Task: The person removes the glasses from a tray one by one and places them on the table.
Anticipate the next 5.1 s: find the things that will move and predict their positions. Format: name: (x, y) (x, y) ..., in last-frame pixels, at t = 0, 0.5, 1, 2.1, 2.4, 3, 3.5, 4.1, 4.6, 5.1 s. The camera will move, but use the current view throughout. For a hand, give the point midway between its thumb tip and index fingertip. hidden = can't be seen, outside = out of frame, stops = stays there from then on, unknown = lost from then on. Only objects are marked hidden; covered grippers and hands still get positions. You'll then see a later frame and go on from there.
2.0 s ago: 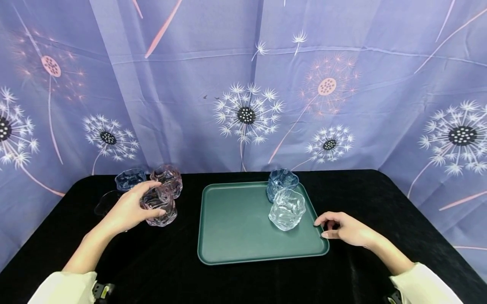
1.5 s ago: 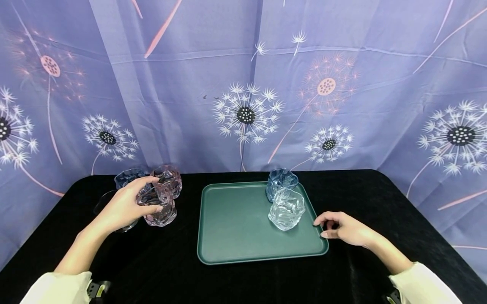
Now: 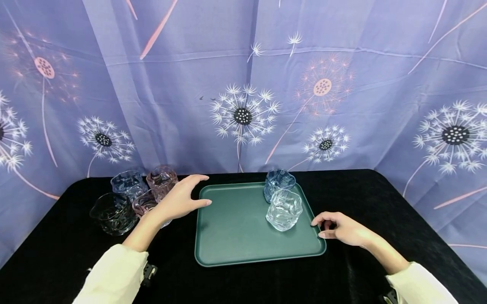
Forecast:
left hand: (212, 189) (231, 191) (249, 188) (275, 180) stops

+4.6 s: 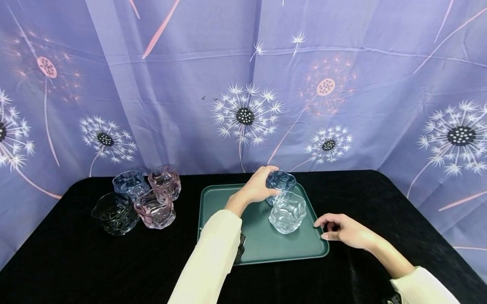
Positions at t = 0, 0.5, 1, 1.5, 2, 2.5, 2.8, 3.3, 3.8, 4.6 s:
blue faceted glass: (280, 184) (276, 186) (269, 191) (257, 195) (244, 201) (226, 208) (214, 214) (180, 226) (146, 238) (93, 249)
left hand: (282, 180) (280, 179) (273, 182) (262, 187) (249, 191) (230, 200) (217, 207) (184, 217) (152, 230) (93, 239)

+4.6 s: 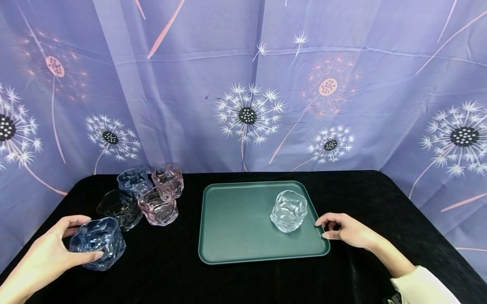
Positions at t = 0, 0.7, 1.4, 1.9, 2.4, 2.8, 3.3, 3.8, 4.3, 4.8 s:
left hand: (98, 234) (96, 233) (97, 227) (109, 211) (133, 201) (157, 199) (190, 200) (220, 204) (243, 206) (265, 205)

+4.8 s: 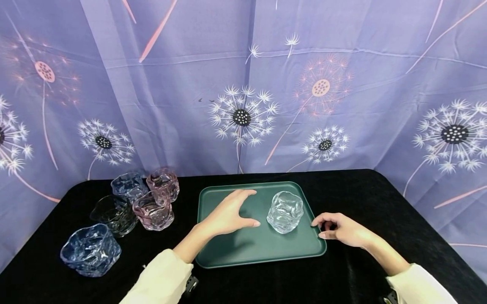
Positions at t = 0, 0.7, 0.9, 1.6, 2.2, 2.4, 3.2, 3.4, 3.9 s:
clear faceted glass: (285, 212) (285, 212) (285, 212) (287, 213) (287, 212) (286, 213) (281, 218) (276, 221) (256, 222)
left hand: (260, 207) (289, 207) (296, 206) (299, 203) (299, 203) unknown

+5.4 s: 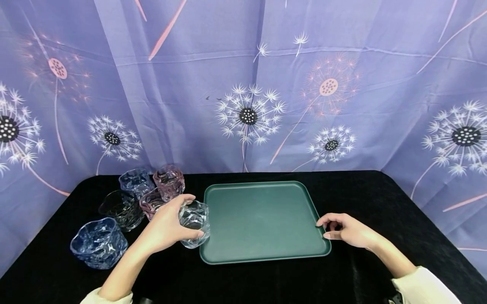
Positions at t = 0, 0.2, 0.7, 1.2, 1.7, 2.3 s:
clear faceted glass: (193, 224) (186, 225) (168, 233) (150, 241) (147, 239) (146, 236)

